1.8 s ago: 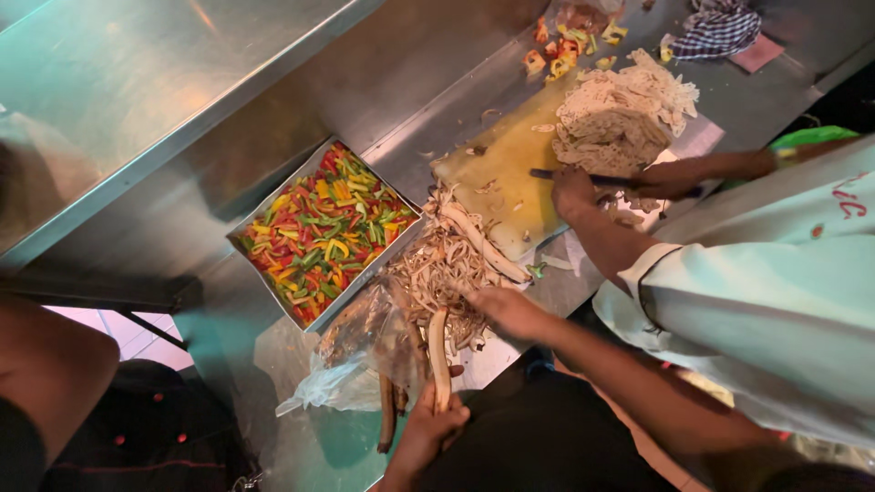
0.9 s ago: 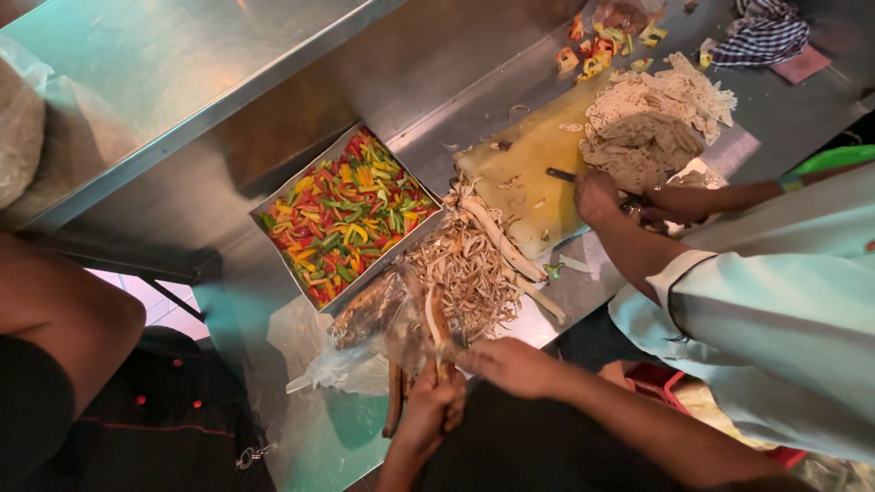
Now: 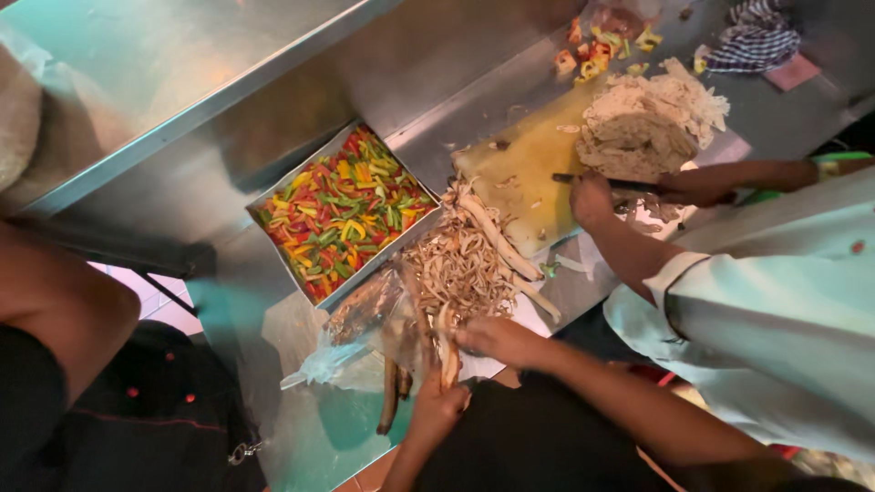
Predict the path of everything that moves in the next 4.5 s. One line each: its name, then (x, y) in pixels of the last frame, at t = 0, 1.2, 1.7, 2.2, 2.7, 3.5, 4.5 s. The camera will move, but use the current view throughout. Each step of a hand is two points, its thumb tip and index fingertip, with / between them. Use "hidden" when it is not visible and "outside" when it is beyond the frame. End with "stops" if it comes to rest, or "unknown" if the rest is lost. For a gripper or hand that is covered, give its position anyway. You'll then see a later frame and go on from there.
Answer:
long pale peeled root: (447, 348) (447, 345) (447, 348) (446, 340) (445, 343) (447, 345) (446, 329)
metal vegetable peeler: (451, 335) (507, 269) (499, 276) (451, 371) (451, 356) (453, 351) (489, 306)
left hand: (462, 387)/(460, 371) (464, 389)/(459, 376) (465, 389)/(458, 373) (467, 387)/(466, 386) (464, 392)/(461, 375) (465, 398)/(459, 384) (406, 334)/(420, 311)
right hand: (466, 335)/(478, 344) (504, 282)/(512, 288) (498, 278)/(505, 290) (467, 383)/(473, 376) (472, 359)/(484, 364) (470, 357)/(483, 363) (473, 312)/(480, 327)

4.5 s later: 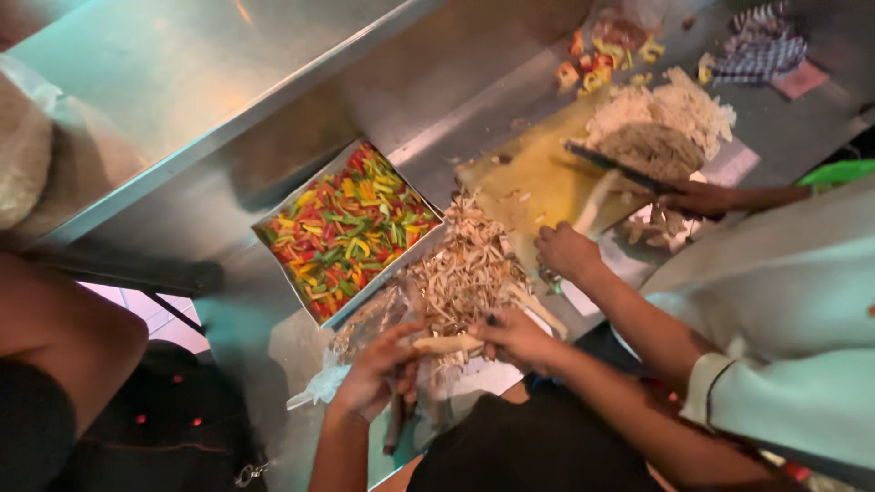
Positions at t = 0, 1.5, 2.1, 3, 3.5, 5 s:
long pale peeled root: (446, 344) (443, 363) (446, 358) (444, 358) (436, 359) (425, 350)
metal vegetable peeler: (489, 321) (497, 300) (476, 310) (484, 295) stops
left hand: (405, 349)/(420, 325) (449, 386)/(444, 375) (451, 379)/(430, 370) (446, 384)/(433, 370) (437, 389)/(420, 364) (431, 369)/(408, 356)
right hand: (473, 326)/(480, 341) (496, 302)/(508, 312) (489, 329)/(499, 326) (492, 303)/(500, 307) (499, 302)/(512, 313) (504, 304)/(514, 314)

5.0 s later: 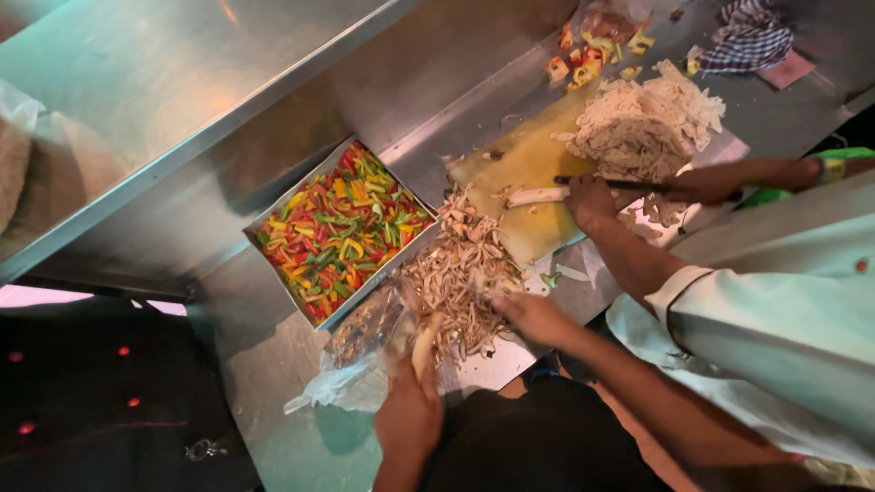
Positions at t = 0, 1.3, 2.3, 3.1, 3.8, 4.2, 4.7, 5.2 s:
long pale peeled root: (424, 350) (440, 357) (449, 355) (439, 366) (426, 308) (491, 253) (509, 208) (510, 238)
metal vegetable peeler: (484, 291) (447, 342) (461, 351) (470, 313) (492, 314) (546, 341) (531, 337) (500, 324)
left hand: (431, 369)/(407, 357) (449, 375)/(437, 364) (450, 371)/(440, 365) (444, 393)/(442, 383) (451, 320)/(447, 322) (502, 269)/(496, 271) (530, 219)/(497, 202) (479, 311)/(479, 306)
right hand: (501, 301)/(511, 310) (463, 340)/(466, 337) (474, 359)/(485, 362) (481, 331)/(489, 335) (519, 330)/(506, 308) (554, 356)/(567, 354) (537, 342)/(542, 339) (501, 336)/(506, 318)

